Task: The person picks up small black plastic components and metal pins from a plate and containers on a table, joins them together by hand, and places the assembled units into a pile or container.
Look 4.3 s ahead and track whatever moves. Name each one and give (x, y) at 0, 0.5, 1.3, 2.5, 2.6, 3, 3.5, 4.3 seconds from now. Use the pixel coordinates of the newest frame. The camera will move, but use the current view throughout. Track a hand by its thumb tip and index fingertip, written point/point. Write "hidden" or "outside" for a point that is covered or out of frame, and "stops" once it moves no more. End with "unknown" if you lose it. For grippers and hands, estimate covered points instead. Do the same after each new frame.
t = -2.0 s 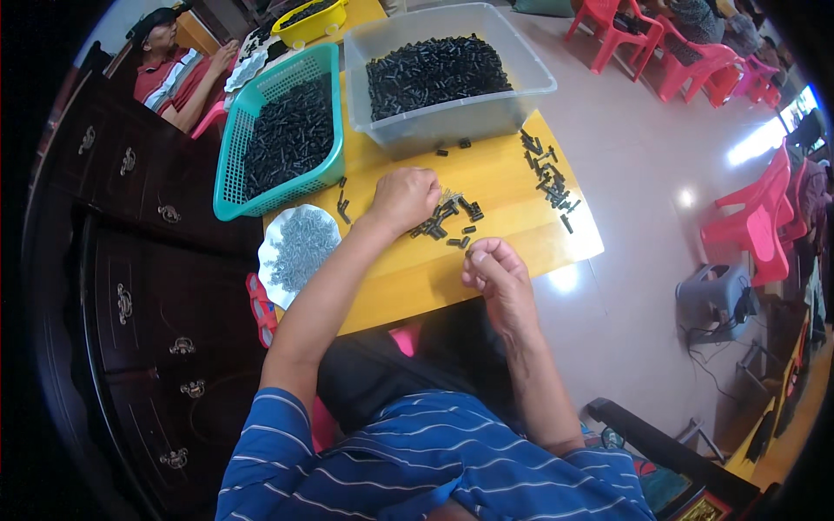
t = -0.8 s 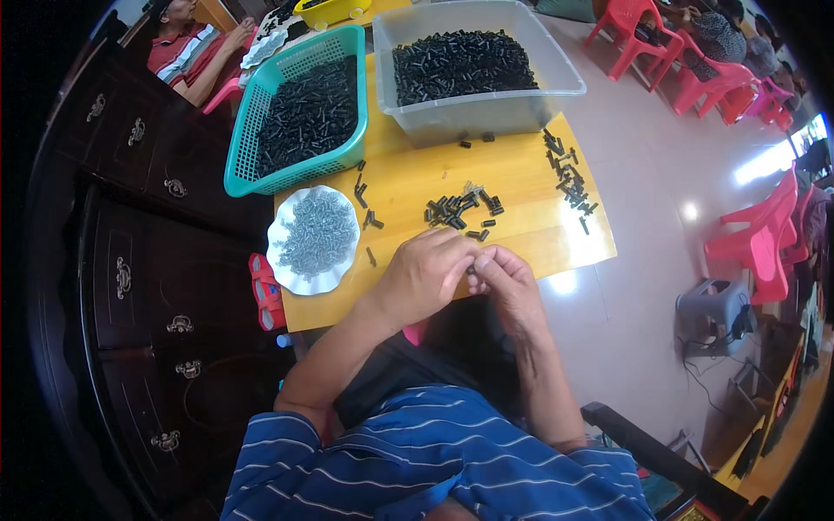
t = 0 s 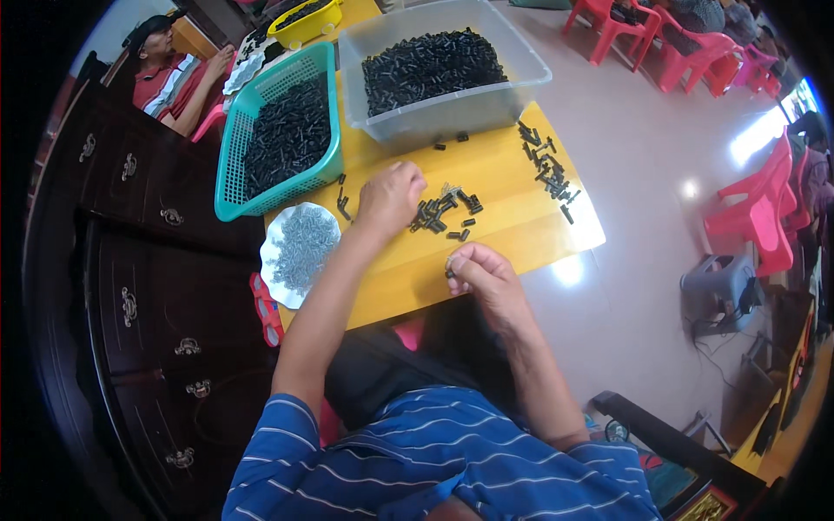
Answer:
small black plastic tube: (450, 272) (453, 269) (444, 267) (449, 262) (446, 264) (449, 271) (455, 264) (458, 251)
tiny metal pin: hidden (442, 231) (434, 268) (439, 264) (440, 263) hidden hidden hidden
left hand: (417, 179)/(412, 180) (433, 229)/(439, 219) (425, 266)/(426, 261) (431, 266)/(427, 259) (432, 265)/(428, 258) (424, 252)/(425, 243) (428, 209)/(428, 206) (423, 241)/(423, 234)
right hand: (455, 257)/(450, 264) (460, 253)/(454, 259) (450, 264)/(446, 258) (459, 253)/(454, 253) (456, 256)/(453, 255) (457, 262)/(455, 260) (465, 255)/(458, 254) (468, 247)/(459, 245)

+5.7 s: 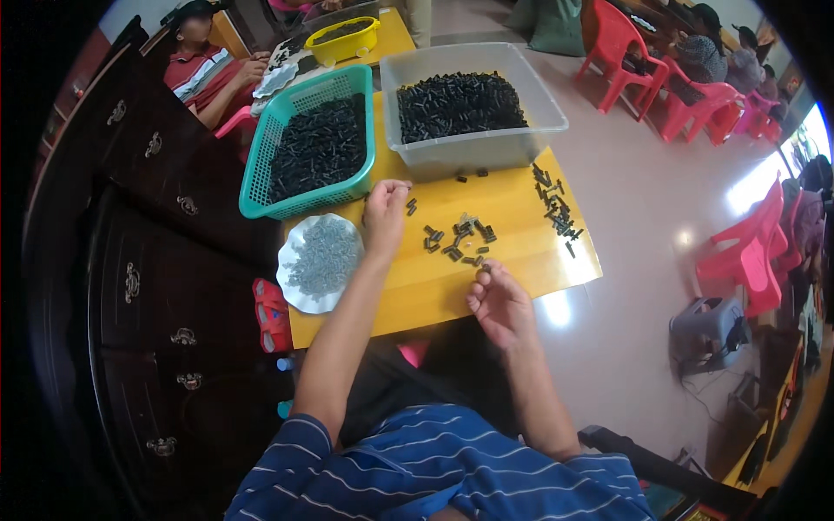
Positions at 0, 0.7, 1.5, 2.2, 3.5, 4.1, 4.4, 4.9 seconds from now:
small black plastic tube: (485, 267) (460, 285) hidden hidden (450, 296) hidden hidden hidden
thin black plastic insert: (409, 185) (447, 284) hidden hidden hidden hidden hidden hidden
left hand: (403, 184)/(405, 183) (436, 283)/(438, 273) (442, 290)/(446, 280) (453, 289)/(457, 267) (447, 306)/(455, 284) (382, 205)/(384, 188) (446, 253)/(448, 243) (442, 248)/(441, 242)
right hand: (497, 267)/(488, 259) (470, 279)/(466, 279) (457, 288)/(449, 289) (469, 275)/(452, 280) (460, 285)/(441, 296) stops

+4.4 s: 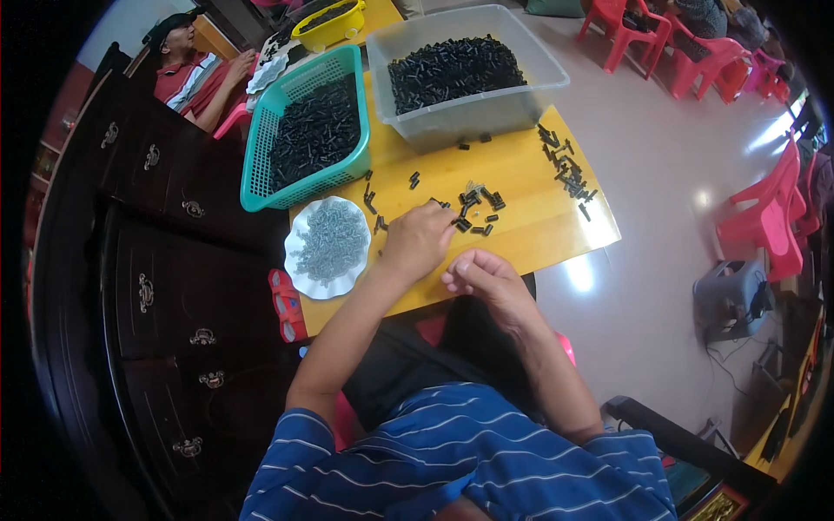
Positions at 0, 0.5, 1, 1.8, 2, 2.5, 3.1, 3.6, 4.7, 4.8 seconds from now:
small black plastic tube: hidden (452, 218) (466, 225) (493, 239) (493, 238) (494, 238) (501, 233) (500, 230) (493, 232) (492, 231)
left hand: (452, 226)/(453, 215) (448, 221)/(446, 215) (454, 265)/(456, 252) (464, 226)/(458, 214) (463, 222)/(457, 209) (458, 234)/(453, 217) (476, 197)/(478, 192) (475, 211)/(473, 205) (479, 216)/(486, 206) (475, 207)/(480, 198)
right hand: (462, 258)/(452, 269) (461, 258)/(452, 269) (465, 255)/(459, 260) (504, 230)/(496, 237) (503, 231)/(495, 238) (504, 231)/(496, 235) (509, 229)/(503, 225) (511, 227)/(502, 222) (502, 232)/(495, 224) (502, 232)/(495, 223)

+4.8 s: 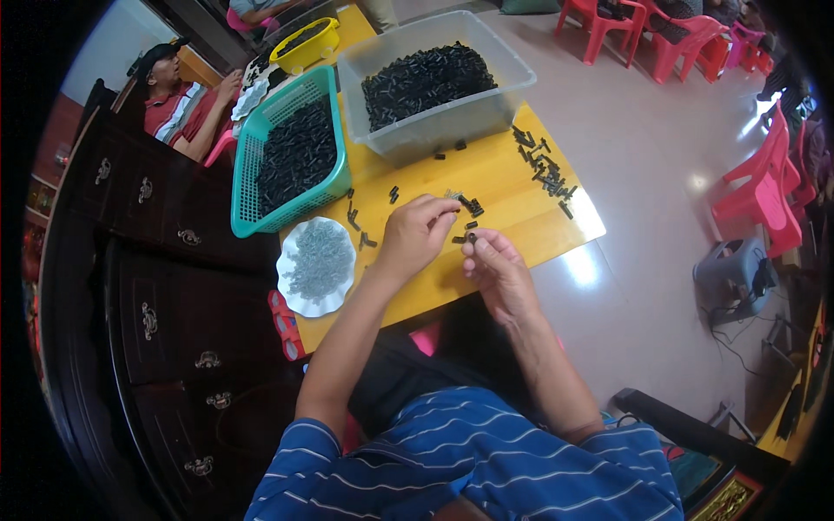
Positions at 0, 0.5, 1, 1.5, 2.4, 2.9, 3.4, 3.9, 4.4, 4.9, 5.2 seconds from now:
small black plastic tube: (472, 238) (473, 239) (469, 241) (467, 241) (437, 279) (425, 293) (422, 293) (421, 297) (419, 296) (416, 303) (416, 307)
left hand: (453, 216)/(458, 207) (455, 210)/(456, 209) (462, 220)/(462, 217) (460, 212)/(461, 207) (428, 281)/(427, 272) (409, 296)/(410, 290) (406, 293)/(407, 284) (408, 297)/(409, 288) (417, 309)/(412, 270) (419, 302)/(415, 283) (416, 305)/(417, 288)
right hand: (481, 239)/(474, 230) (481, 239)/(474, 232) (479, 240)/(472, 234) (477, 239)/(470, 234) (443, 270)/(437, 267) (435, 286)/(430, 280) (432, 292)/(431, 286) (429, 296)/(427, 291) (426, 296)/(421, 295) (424, 294)/(422, 298) (424, 298)/(419, 302)

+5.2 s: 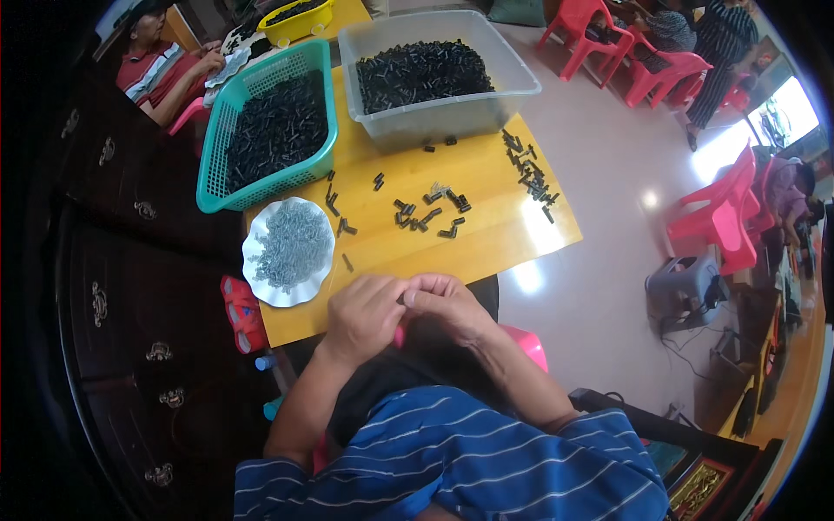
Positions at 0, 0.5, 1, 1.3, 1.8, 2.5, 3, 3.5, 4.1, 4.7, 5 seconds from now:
small black plastic tube: (401, 300) (402, 297) (406, 245) (417, 222) hidden hidden hidden hidden hidden hidden hidden
handful of black plastic tubes: (421, 219) (421, 219) (421, 219) (421, 219) (421, 219) (421, 219) (421, 219) (421, 219) (422, 223) (441, 241) (476, 256)
left hand: (401, 297)/(406, 279) (403, 295)/(407, 279) (412, 250)/(408, 227) (425, 227)/(421, 197) (290, 164)/(290, 137) (424, 203)/(426, 195) (415, 202)/(417, 201) (391, 189)/(392, 185) (419, 223)/(411, 194) (449, 254)/(444, 210) (466, 253)/(468, 218)
right hand: (410, 290)/(403, 294) (408, 288)/(404, 294) (435, 260)/(414, 262) (437, 258)/(420, 261) (435, 258)/(429, 262) (426, 262)/(417, 267) (422, 261)/(413, 267) (424, 262)/(414, 267) (451, 248)/(443, 246) (445, 247)/(454, 220) (490, 258)/(484, 245)

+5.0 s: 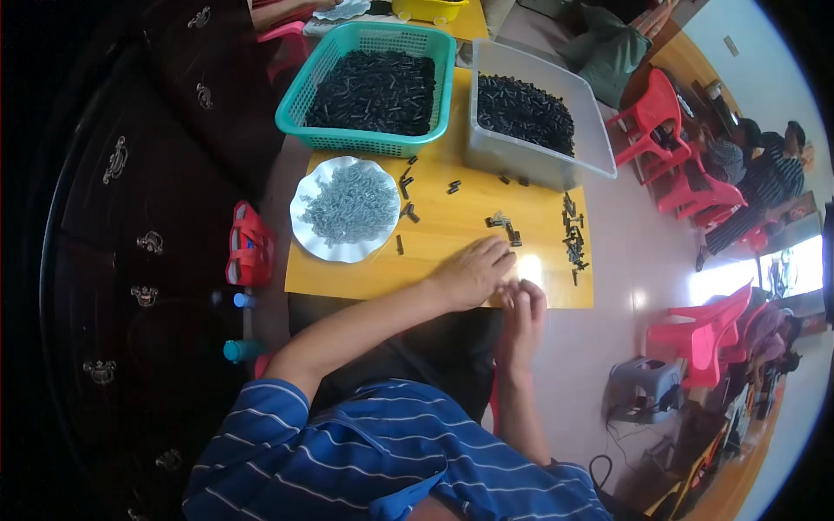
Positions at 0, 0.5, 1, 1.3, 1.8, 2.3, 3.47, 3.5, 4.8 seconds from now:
handful of black plastic tubes: (506, 287) (503, 298) (500, 309) (498, 315) (565, 265) (625, 214) hidden hidden hidden
left hand: (498, 280)/(514, 252) (500, 306)/(518, 286) (498, 335)/(504, 325) (494, 352)/(496, 345) (509, 349)/(513, 342) (472, 281)/(479, 278) (479, 279)/(482, 275) (478, 280)/(481, 276) (512, 154)/(523, 144)
right hand: (520, 293)/(517, 280) (506, 298)/(481, 295) (502, 303)/(490, 300) (503, 311)/(497, 308) (518, 311)/(512, 309) (643, 203)/(621, 182) (555, 130)/(548, 117) (556, 129)/(552, 116) (540, 151)/(546, 152)

